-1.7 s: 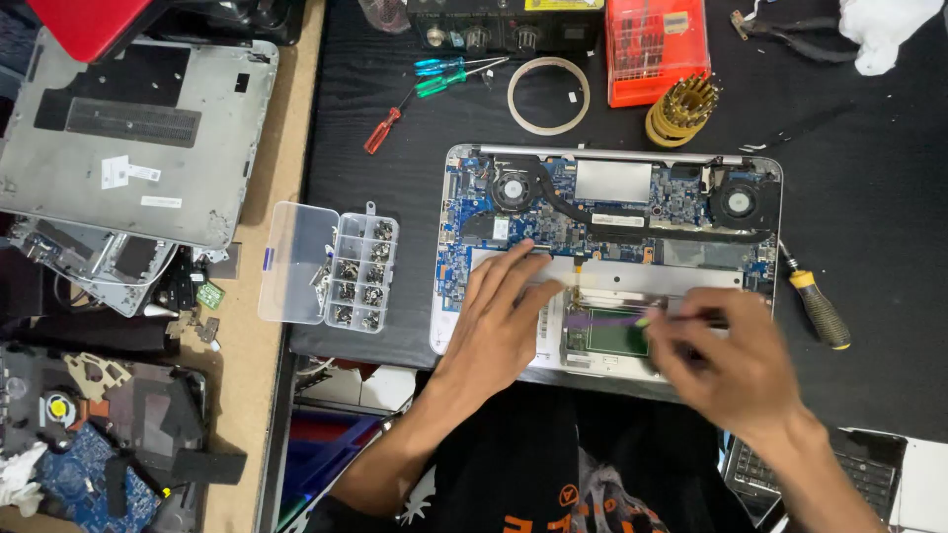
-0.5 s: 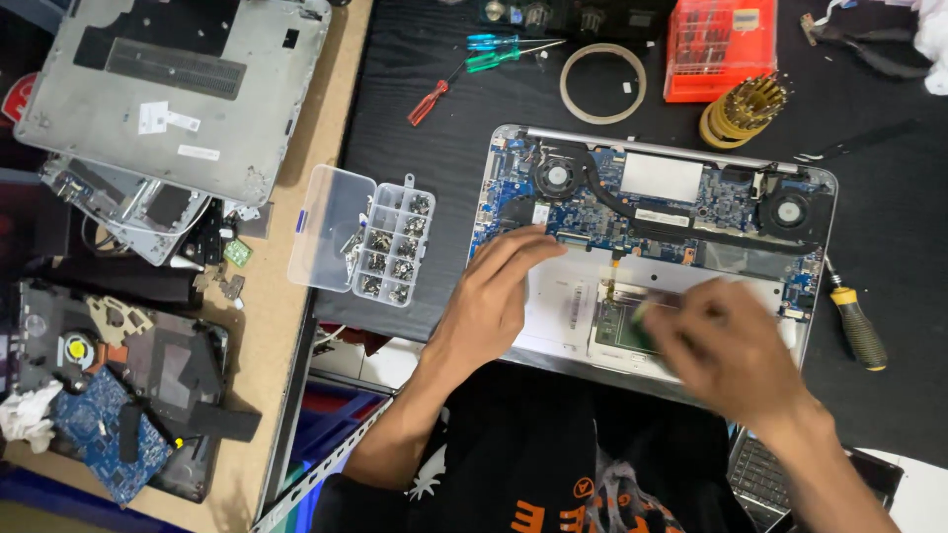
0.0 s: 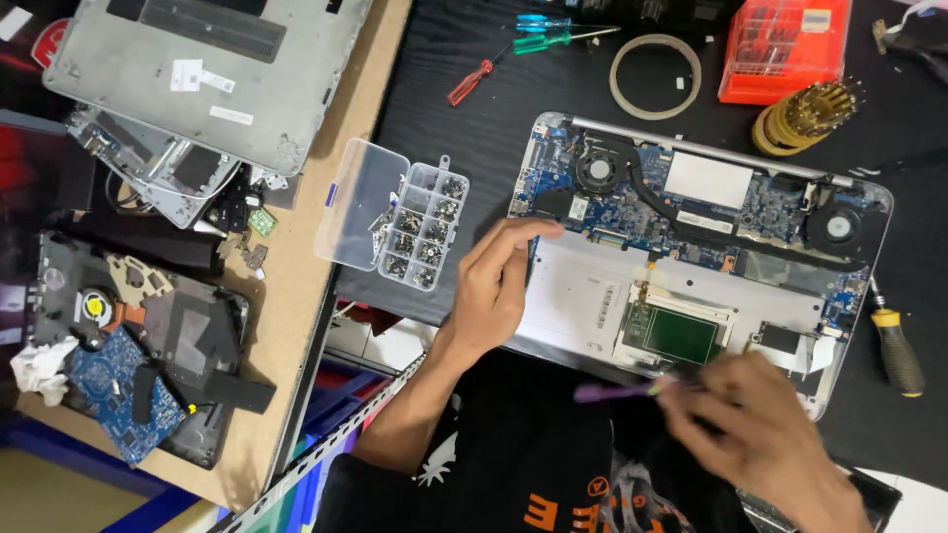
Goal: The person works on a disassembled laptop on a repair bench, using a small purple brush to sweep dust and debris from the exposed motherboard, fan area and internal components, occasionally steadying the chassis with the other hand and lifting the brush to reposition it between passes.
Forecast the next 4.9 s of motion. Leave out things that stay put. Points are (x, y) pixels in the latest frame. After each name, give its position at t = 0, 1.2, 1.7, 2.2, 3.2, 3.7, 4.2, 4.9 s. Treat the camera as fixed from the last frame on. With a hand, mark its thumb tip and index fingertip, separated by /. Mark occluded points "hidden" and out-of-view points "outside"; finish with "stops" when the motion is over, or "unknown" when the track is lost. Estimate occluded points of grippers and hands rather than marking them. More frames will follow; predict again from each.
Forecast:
small purple brush: (634, 391) (623, 281) (595, 318) (604, 307) (522, 322) (530, 307) (530, 319) (567, 206)
left hand: (517, 244)/(556, 229) (481, 229)/(523, 217) (490, 230)/(533, 224) (496, 238)/(534, 225) (405, 266)/(475, 243) (412, 268)/(485, 252) (426, 271)/(495, 249) (449, 291)/(503, 239)
right hand: (662, 411)/(674, 406) (684, 304)/(651, 271) (633, 339)/(608, 315) (656, 333)/(631, 305) (571, 334)/(544, 316) (573, 322)/(545, 302) (573, 318)/(541, 305) (602, 228)/(585, 211)

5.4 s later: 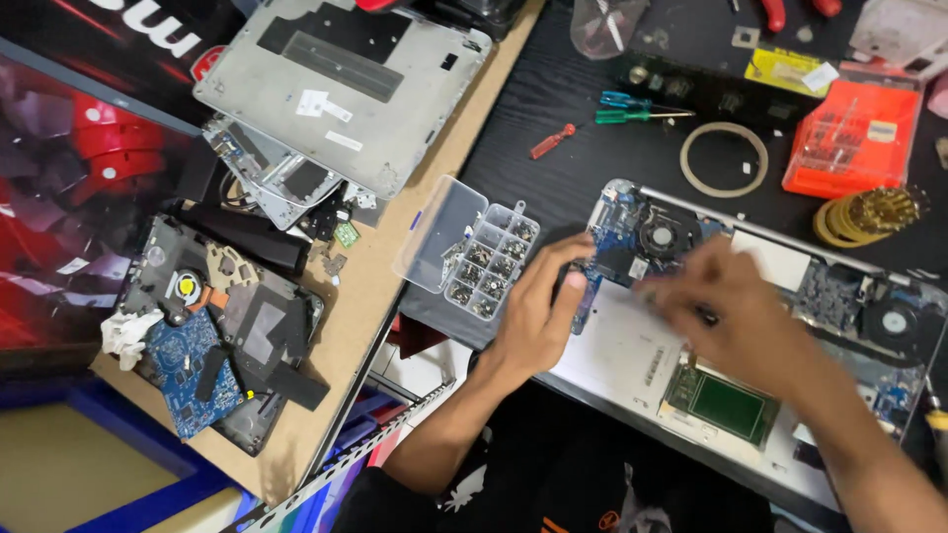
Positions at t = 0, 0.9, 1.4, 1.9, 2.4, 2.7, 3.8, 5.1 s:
small purple brush: (622, 284) (607, 293) (589, 305) (639, 247) (630, 252) (641, 256) (652, 256) (697, 263)
left hand: (574, 278)/(593, 253) (535, 256)/(577, 232) (536, 254)/(577, 231) (534, 254)/(574, 230) (540, 250)/(570, 231) (552, 251)/(568, 230) (607, 281)/(607, 240) (610, 280)/(611, 241)
right hand: (659, 314)/(641, 298) (645, 303)/(634, 299) (626, 318)/(607, 312) (677, 271)/(661, 240) (664, 283)/(649, 263) (676, 290)/(661, 271) (678, 336)/(668, 275) (710, 326)/(711, 281)

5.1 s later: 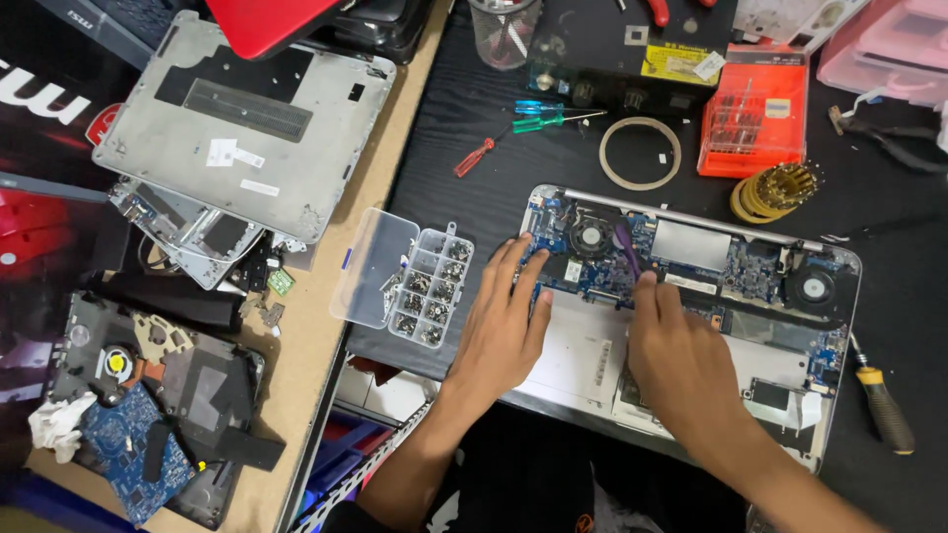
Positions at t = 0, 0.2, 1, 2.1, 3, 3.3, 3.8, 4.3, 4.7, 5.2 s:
small purple brush: (634, 261) (608, 310) (640, 251) (633, 238) (632, 232) (627, 226) (631, 230) stops
left hand: (548, 294)/(545, 254) (549, 295)/(547, 254) (592, 270)/(598, 243) (609, 282)/(597, 242) (612, 290)/(592, 241) (620, 296)/(596, 233) (614, 302)/(585, 243) (628, 308)/(601, 236) (617, 301)/(581, 240) (623, 312)/(591, 249)
right hand: (655, 320)/(649, 276) (646, 374)/(626, 318) (691, 294)/(662, 254) (679, 256)/(653, 243) (671, 251)/(652, 231) (666, 248)/(651, 248) (672, 245)/(651, 229) (664, 249)/(654, 225) stops

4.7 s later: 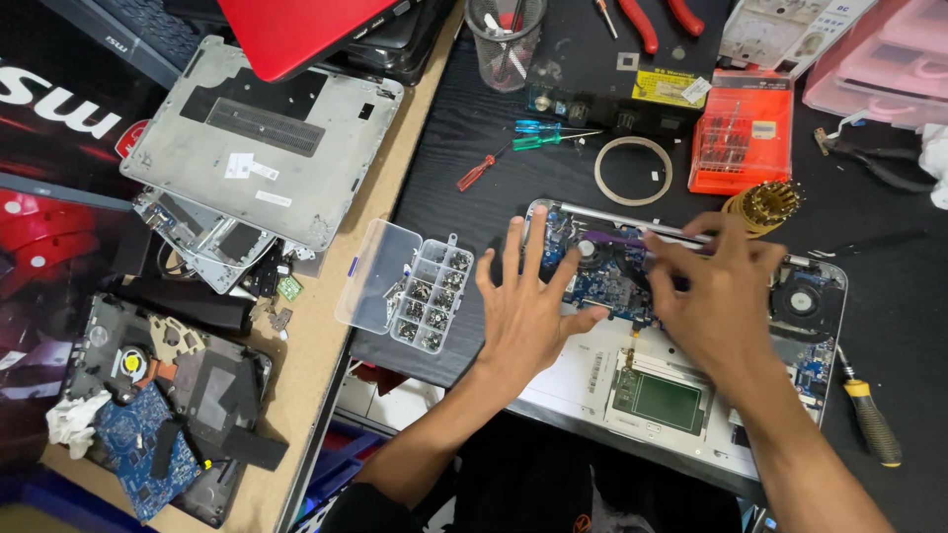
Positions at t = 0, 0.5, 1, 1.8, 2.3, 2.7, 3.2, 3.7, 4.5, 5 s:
left hand: (608, 310)/(575, 252) (613, 321)/(584, 261) (621, 325)/(592, 246) (620, 320)/(582, 257) (615, 308)/(580, 244) (621, 322)/(595, 251) (622, 322)/(584, 260) (624, 325)/(596, 247) (617, 318)/(587, 244) (617, 320)/(579, 257)
right hand: (657, 262)/(647, 237) (659, 264)/(649, 240) (650, 264)/(635, 253) (664, 265)/(654, 254) (649, 266)/(628, 238) (656, 263)/(642, 237) (650, 266)/(634, 252) (665, 269)/(655, 253) (682, 270)/(635, 236) (689, 276)/(651, 244)

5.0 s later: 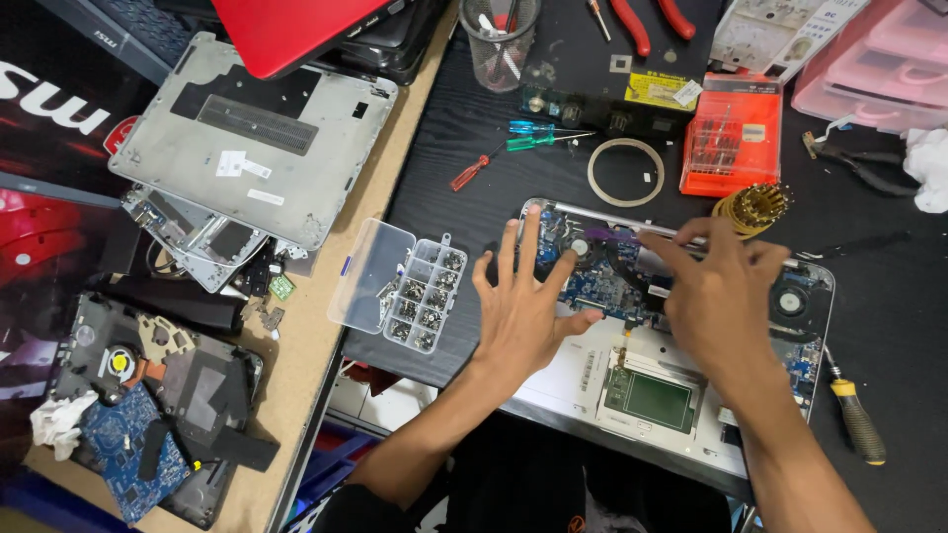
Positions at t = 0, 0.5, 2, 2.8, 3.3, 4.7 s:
small purple brush: (624, 235) (609, 233) (604, 231) (617, 229) (608, 227) (601, 229)
right hand: (680, 275)/(643, 243) (664, 274)/(628, 239) (653, 248)/(621, 225) (685, 235)/(634, 224) (685, 242)/(627, 218) (659, 249)/(618, 224)

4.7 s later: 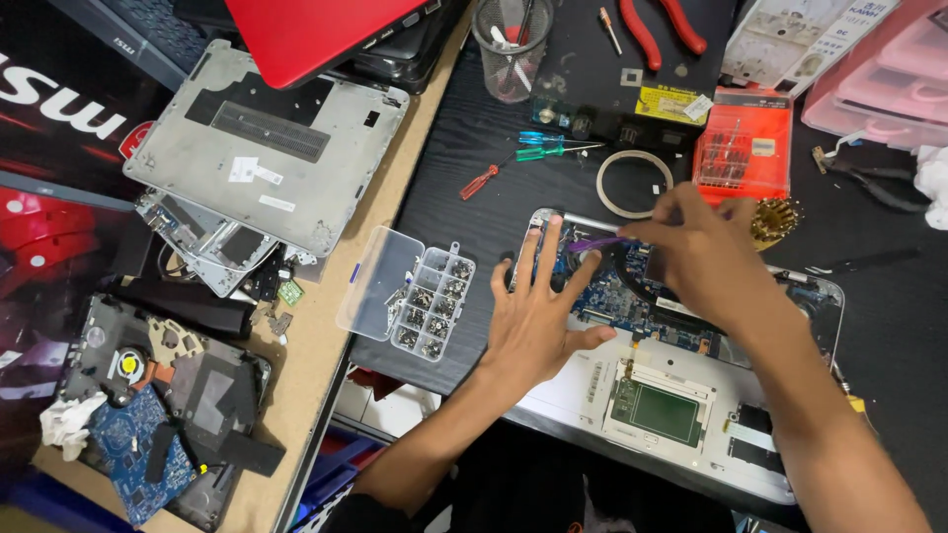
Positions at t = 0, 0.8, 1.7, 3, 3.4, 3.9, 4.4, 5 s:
small purple brush: (607, 240) (621, 234) (612, 238) (619, 234) (620, 238) (610, 241) (606, 244) (666, 257)
left hand: (618, 329)/(594, 256) (611, 325)/(587, 250) (609, 320)/(575, 258) (611, 323)/(586, 250) (616, 328)/(593, 267) (610, 320)/(576, 258) (615, 329)/(594, 263) (610, 330)/(585, 264)
right hand: (665, 260)/(624, 235) (700, 241)/(640, 222) (674, 247)/(632, 235) (691, 227)/(638, 228) (691, 245)/(636, 233) (671, 259)/(634, 243) (666, 256)/(624, 233) (726, 340)/(684, 267)

